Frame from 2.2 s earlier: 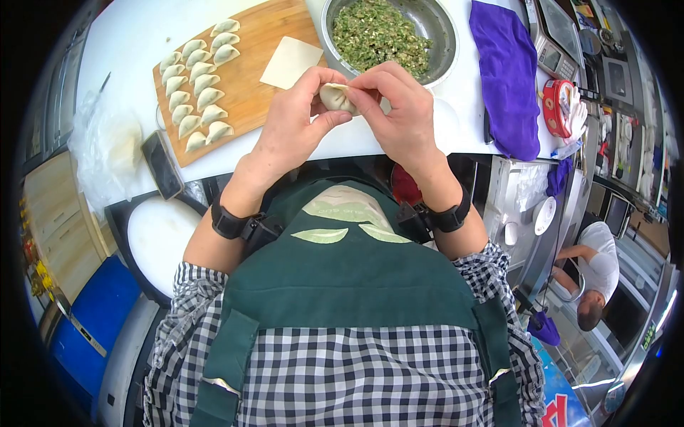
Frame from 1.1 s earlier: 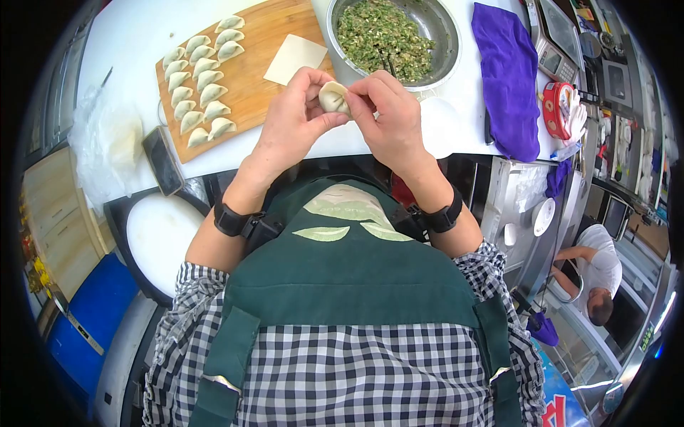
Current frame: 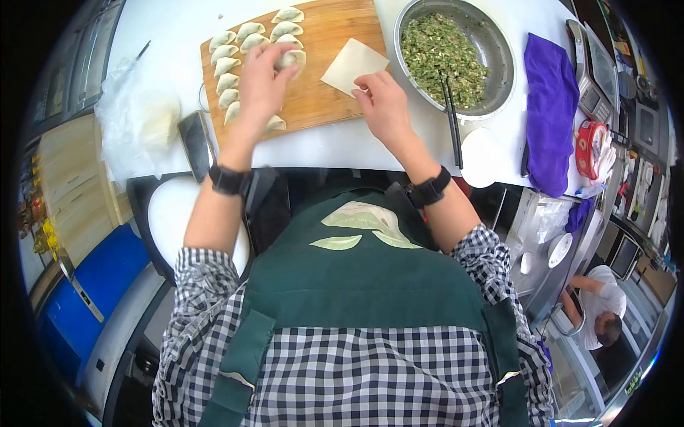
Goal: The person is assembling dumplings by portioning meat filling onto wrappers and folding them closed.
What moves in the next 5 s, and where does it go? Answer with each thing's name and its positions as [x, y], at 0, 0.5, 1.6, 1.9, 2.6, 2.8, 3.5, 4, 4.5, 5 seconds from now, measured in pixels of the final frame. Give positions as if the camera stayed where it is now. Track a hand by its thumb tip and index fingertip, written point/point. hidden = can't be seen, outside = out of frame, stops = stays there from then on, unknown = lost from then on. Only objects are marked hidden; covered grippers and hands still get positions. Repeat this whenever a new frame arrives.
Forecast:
square dough wrapper: [354, 66] [355, 63] [403, 139] [413, 137] [410, 114] [410, 113] [405, 112] [420, 119] [421, 101] [425, 116]
pair of black chopsticks: [452, 121] [452, 121] [492, 110] [495, 124] [490, 125] [490, 134] [487, 136] [485, 133] [514, 108] [458, 120]
portion of green meat filling: hidden hidden hidden hidden hidden [432, 93] [417, 105] [426, 115] [428, 94] [431, 112]
left hand: [295, 63]/[293, 48] [300, 72]/[304, 50] [380, 104]/[412, 113] [392, 102]/[418, 112] [380, 86]/[411, 90] [380, 83]/[412, 87] [376, 88]/[406, 88] [388, 82]/[427, 90] [386, 65]/[424, 75] [384, 74]/[428, 86]
right hand: [355, 89]/[360, 82] [347, 92]/[347, 88] [491, 103]/[492, 99] [496, 115]/[492, 111] [503, 117]/[491, 114] [506, 129]/[494, 125] [510, 135]/[496, 131] [515, 134]/[502, 130] [533, 112]/[524, 106] [465, 120]/[461, 106]

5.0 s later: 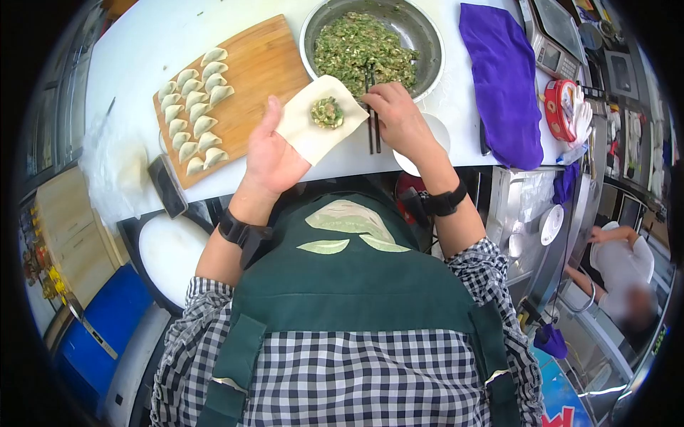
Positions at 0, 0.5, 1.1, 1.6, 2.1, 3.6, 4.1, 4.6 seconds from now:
square dough wrapper: [322, 118] [347, 128] [339, 125] [345, 132] [351, 139] [331, 115] [328, 117] [300, 125]
portion of green meat filling: [327, 112] [356, 124] [359, 121] [364, 128] [368, 136] [342, 107] [340, 109] [311, 126]
left hand: [270, 93]/[322, 89] [293, 87]/[359, 96] [292, 95]/[357, 98] unknown
right hand: [381, 110]/[370, 97] [393, 165]/[411, 144] [332, 216]/[324, 157] [393, 166]/[410, 145] [329, 185]/[342, 127] [350, 190]/[344, 150] [384, 105]/[360, 84] [324, 147]/[307, 106]

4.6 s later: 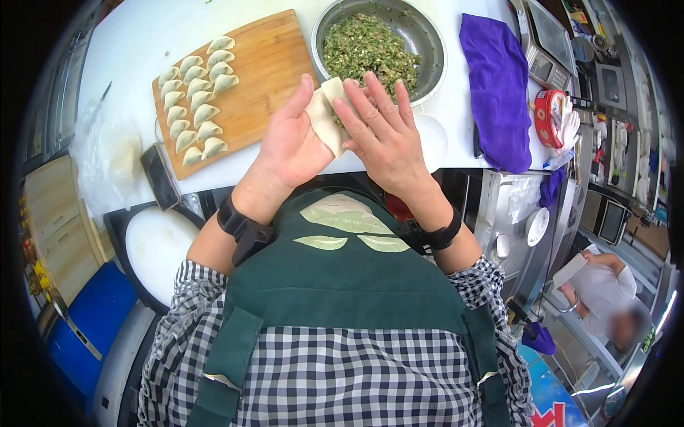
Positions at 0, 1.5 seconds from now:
square dough wrapper: [328, 115] [335, 83]
left hand: [301, 74]/[355, 76] [313, 68]/[320, 62]
right hand: [347, 139]/[339, 98] [361, 73]/[364, 71]

